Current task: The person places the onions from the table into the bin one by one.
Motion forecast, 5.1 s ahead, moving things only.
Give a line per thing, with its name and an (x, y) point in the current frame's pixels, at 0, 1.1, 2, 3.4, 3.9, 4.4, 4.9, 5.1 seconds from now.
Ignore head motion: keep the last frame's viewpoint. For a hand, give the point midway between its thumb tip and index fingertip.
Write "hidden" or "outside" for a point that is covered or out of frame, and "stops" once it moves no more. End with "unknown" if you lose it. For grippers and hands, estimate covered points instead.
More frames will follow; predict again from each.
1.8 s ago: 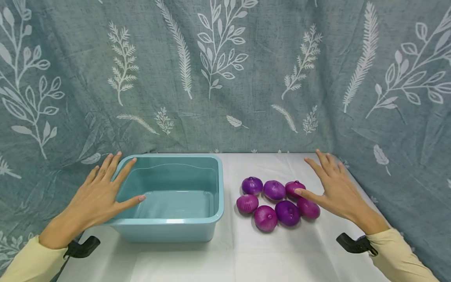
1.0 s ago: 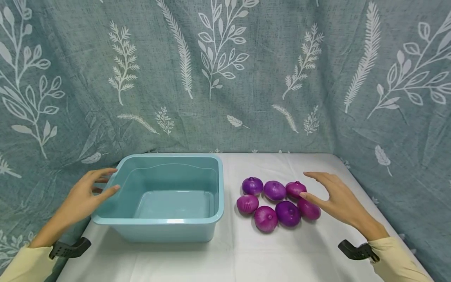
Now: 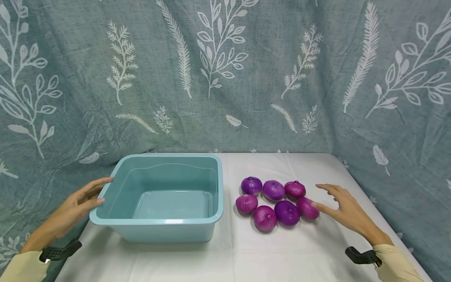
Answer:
magenta onion: (308, 208) (308, 210) (312, 200) (273, 183) (250, 179) (235, 177) (220, 179) (215, 179)
right hand: (316, 193) (311, 203) (314, 196) (277, 179) (255, 176) (240, 175) (227, 176) (224, 177)

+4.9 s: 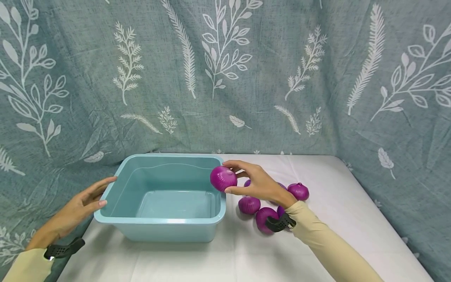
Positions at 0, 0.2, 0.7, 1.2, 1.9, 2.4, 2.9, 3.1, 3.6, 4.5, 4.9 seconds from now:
magenta onion: (223, 179) (219, 179) (178, 215) stops
magenta onion: (298, 192) (298, 192) (298, 192) (298, 192) (298, 192) (300, 192) (301, 192) (301, 192) (304, 193) (303, 184) (295, 183)
right hand: (230, 176) (227, 177) (245, 179) (279, 179) (299, 184) (302, 189) (303, 189) (302, 189) (304, 190) (305, 182) (298, 180)

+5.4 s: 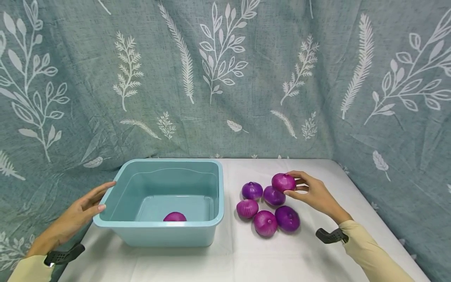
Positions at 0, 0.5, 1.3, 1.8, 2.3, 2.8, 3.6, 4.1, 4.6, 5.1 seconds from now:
magenta onion: (283, 183) (275, 183) (260, 181) (244, 181) (231, 180) (218, 181) (203, 208) stops
right hand: (288, 182) (281, 181) (266, 180) (251, 179) (239, 179) (226, 180) (248, 184) (279, 199) (289, 209) (290, 213)

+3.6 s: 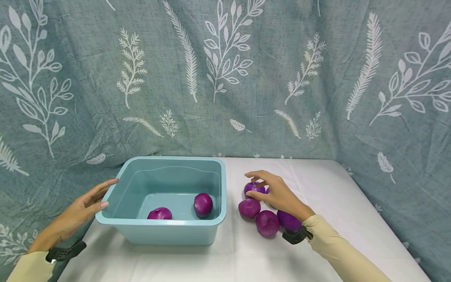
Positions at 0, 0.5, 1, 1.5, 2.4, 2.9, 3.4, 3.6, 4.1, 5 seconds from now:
dark purple onion: (289, 220) (289, 220) (290, 217) (291, 216) (294, 215) (293, 209) (290, 203) (287, 200) (277, 196) (255, 184)
right hand: (251, 184) (282, 199) (292, 209) (294, 214) (296, 213) (296, 206) (293, 200) (291, 198) (282, 193) (262, 182)

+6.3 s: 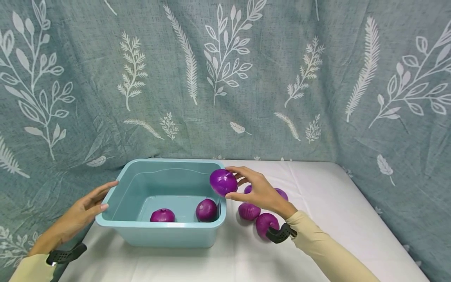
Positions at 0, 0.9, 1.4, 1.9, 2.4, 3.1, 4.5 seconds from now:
dark purple onion: (223, 183) (183, 221) stops
right hand: (231, 181) (242, 185) (272, 183) (280, 190) (281, 194) (283, 195) (280, 185)

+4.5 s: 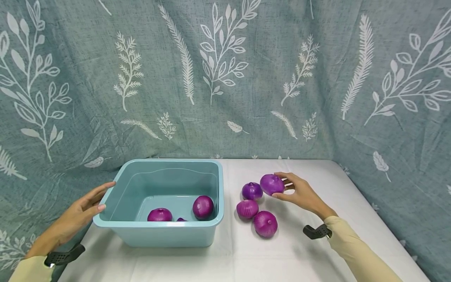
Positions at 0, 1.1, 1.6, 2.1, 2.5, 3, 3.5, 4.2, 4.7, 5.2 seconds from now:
light purple onion: (272, 185) (257, 179) (248, 176) (238, 177) (229, 179) (217, 181) (187, 211) stops
right hand: (277, 183) (263, 177) (255, 175) (245, 176) (236, 177) (226, 179) (233, 180) (267, 205) (270, 219) (268, 221)

